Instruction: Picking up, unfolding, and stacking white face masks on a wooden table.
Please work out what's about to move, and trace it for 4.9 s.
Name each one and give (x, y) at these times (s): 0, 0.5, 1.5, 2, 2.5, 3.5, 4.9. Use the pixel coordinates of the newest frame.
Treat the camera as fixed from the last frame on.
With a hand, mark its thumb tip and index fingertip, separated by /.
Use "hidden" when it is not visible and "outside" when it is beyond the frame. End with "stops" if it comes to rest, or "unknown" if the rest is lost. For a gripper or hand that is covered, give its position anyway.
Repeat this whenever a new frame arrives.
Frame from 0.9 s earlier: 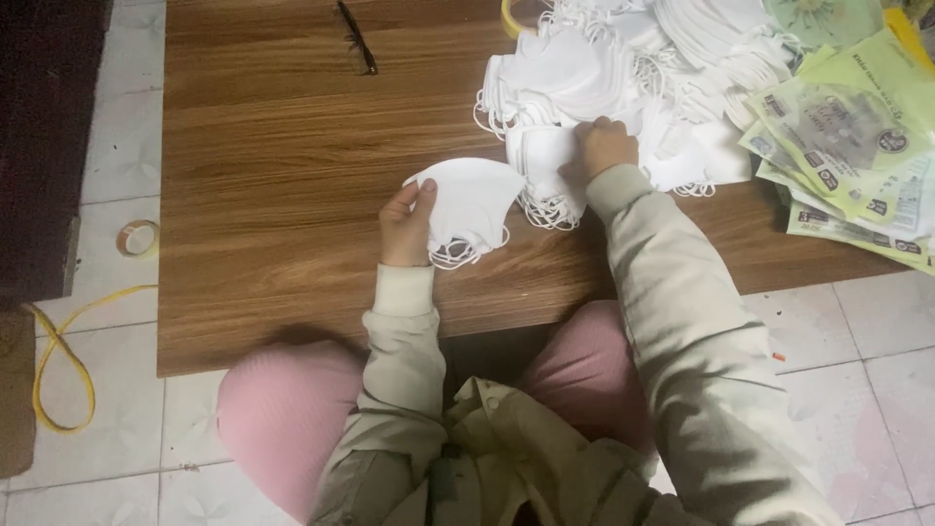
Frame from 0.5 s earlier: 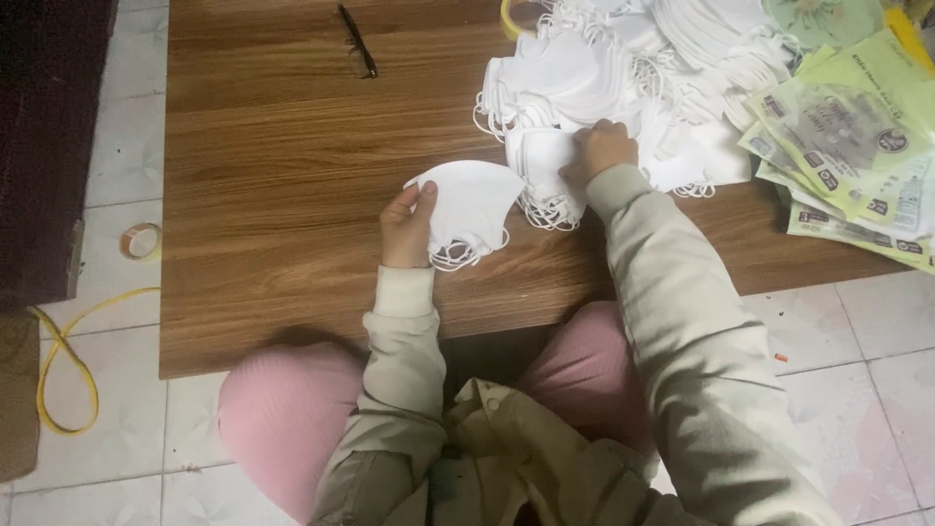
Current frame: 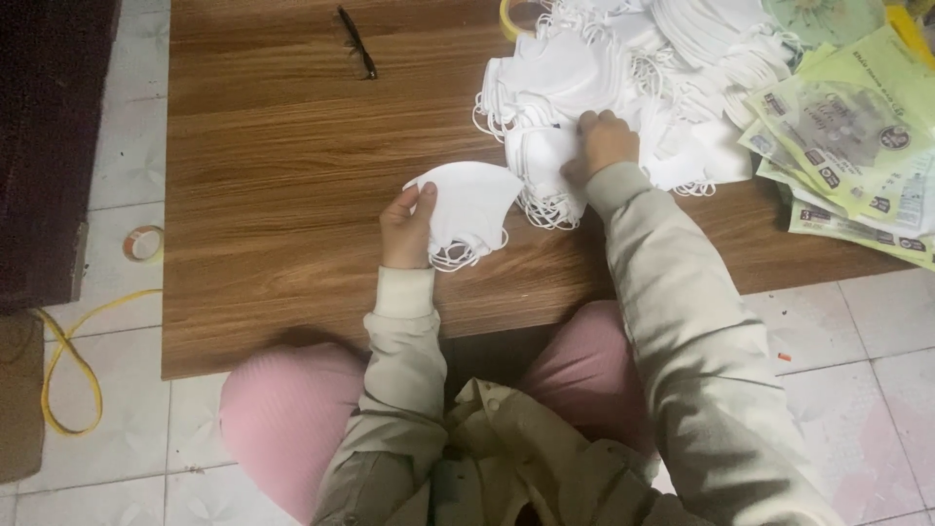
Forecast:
stack of white face masks: (467, 210) (467, 209) (465, 210) (458, 211) (470, 231) (470, 218) (470, 228)
white face mask: (545, 161) (545, 161) (546, 160) (524, 168) (487, 211) (474, 203) hidden
white face mask: hidden hidden hidden hidden hidden (544, 161) (487, 206)
left hand: (424, 189)/(428, 186) (424, 187)/(426, 185) (421, 188)/(424, 186) (423, 186)/(427, 184) (444, 190)/(450, 189) (430, 188)/(434, 186) (446, 187)/(453, 188)
right hand: (575, 166)/(583, 130) (585, 142)/(583, 132) (572, 147)/(571, 131) (543, 141)/(542, 130) (499, 183)/(499, 178) (563, 169)/(570, 136) (498, 184)/(498, 179)

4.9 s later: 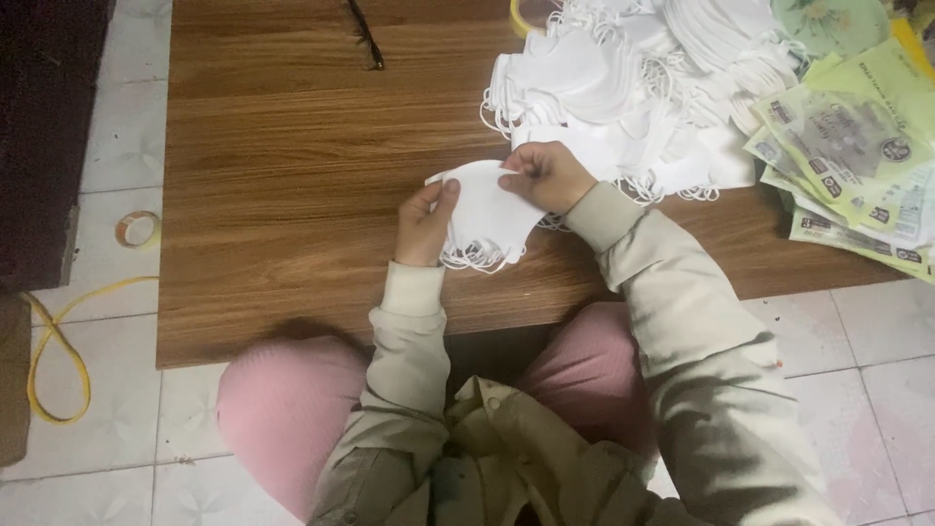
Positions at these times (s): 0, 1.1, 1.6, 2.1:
white face mask: (491, 205) (475, 209) (476, 215) (472, 217)
left hand: (451, 184)/(458, 185) (434, 193)/(435, 192) (439, 197)/(439, 199) (441, 198)/(438, 196)
right hand: (503, 183)/(503, 178) (588, 126)/(560, 132) (560, 171)/(566, 136) (565, 151)/(562, 136)

